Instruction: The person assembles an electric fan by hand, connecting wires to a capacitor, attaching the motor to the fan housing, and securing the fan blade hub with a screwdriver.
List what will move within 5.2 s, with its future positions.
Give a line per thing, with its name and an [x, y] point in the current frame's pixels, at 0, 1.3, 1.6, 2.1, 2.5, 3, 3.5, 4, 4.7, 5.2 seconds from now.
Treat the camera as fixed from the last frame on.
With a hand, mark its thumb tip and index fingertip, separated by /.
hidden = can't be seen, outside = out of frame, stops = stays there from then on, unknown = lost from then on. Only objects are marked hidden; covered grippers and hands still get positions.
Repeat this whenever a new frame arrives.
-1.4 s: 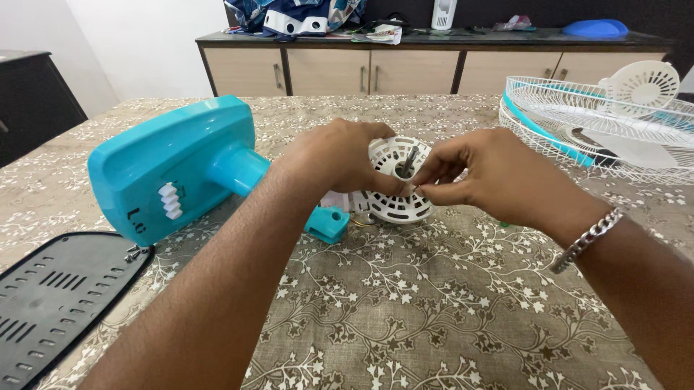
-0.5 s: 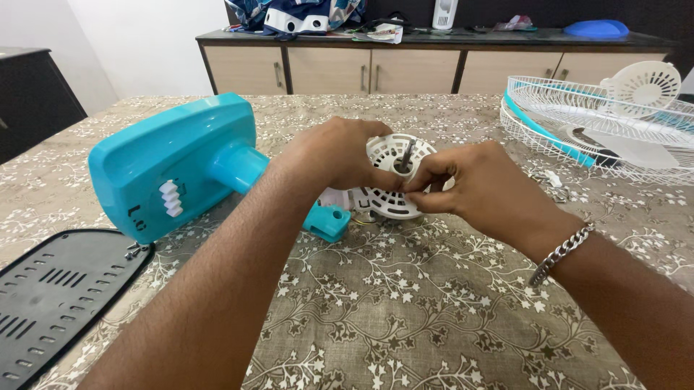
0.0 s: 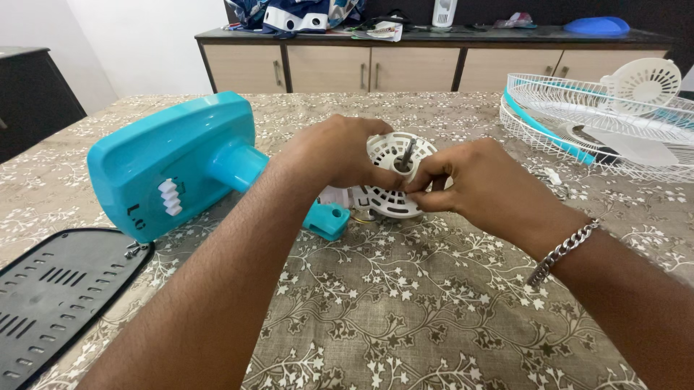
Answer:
small metal screw: hidden hidden hidden hidden hidden [418, 185] [409, 198] [406, 195] [408, 193] hidden
right hand: [408, 205]/[413, 195] [411, 290]/[405, 278] [428, 290]/[419, 280] [419, 281]/[431, 273] [435, 276]/[430, 269] [424, 187]/[420, 181] [418, 207]/[417, 196] [416, 211]/[415, 199] [418, 208]/[415, 194] [412, 210]/[419, 201]

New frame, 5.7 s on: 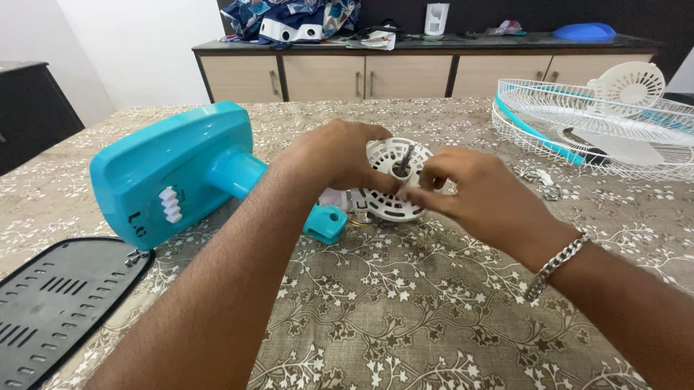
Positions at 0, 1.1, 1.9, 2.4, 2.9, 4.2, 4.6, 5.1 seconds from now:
green screwdriver: hidden [504, 130] [442, 157] [445, 156] [439, 161] [421, 170] [421, 166] [413, 173]
right hand: [408, 198]/[429, 198] [497, 132]/[490, 137] [429, 164]/[439, 147] [431, 169]/[442, 146] [428, 175]/[444, 135] [423, 160]/[411, 142] [431, 167]/[418, 145] [423, 173]/[408, 144]

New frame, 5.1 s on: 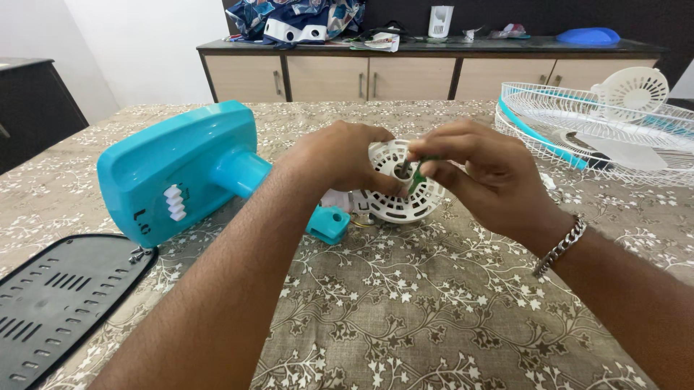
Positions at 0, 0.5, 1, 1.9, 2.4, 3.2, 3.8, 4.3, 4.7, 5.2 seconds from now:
green screwdriver: [420, 173] [426, 170] [506, 142] [468, 210] stops
left hand: [405, 203]/[387, 141] [404, 202]/[388, 141] [404, 203]/[387, 139] [399, 207]/[388, 140] [397, 210]/[388, 142] [397, 249]/[376, 155] [391, 248]/[370, 159] [390, 251]/[371, 155] [390, 253]/[393, 135] [385, 247]/[390, 142]
right hand: [428, 175]/[414, 146] [438, 166]/[422, 144] [503, 92]/[484, 85] [392, 233]/[400, 187] [392, 231]/[403, 198] [398, 231]/[407, 194] [396, 231]/[407, 190] [395, 231]/[409, 188] [394, 232]/[409, 187] [393, 230]/[413, 182]

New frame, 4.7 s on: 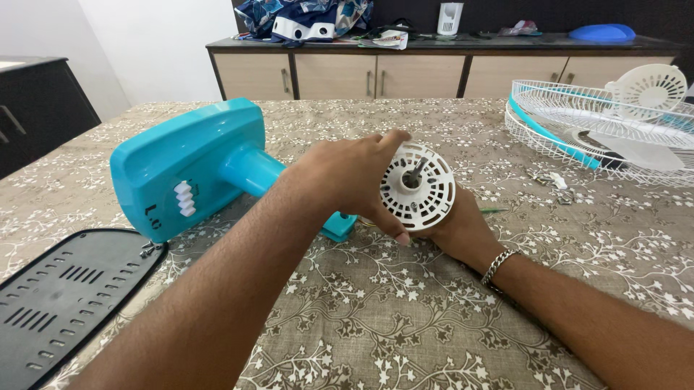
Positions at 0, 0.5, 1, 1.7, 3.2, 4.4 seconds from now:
left hand: [400, 254]/[402, 134] [395, 248]/[399, 141] [358, 217]/[347, 143] [366, 231]/[352, 186] [364, 216]/[361, 196] [359, 215]/[359, 194]
right hand: [403, 232]/[418, 186] [402, 230]/[422, 181] [400, 227]/[423, 183] [405, 224]/[424, 185] [446, 207]/[452, 165] [556, 187]/[560, 184]

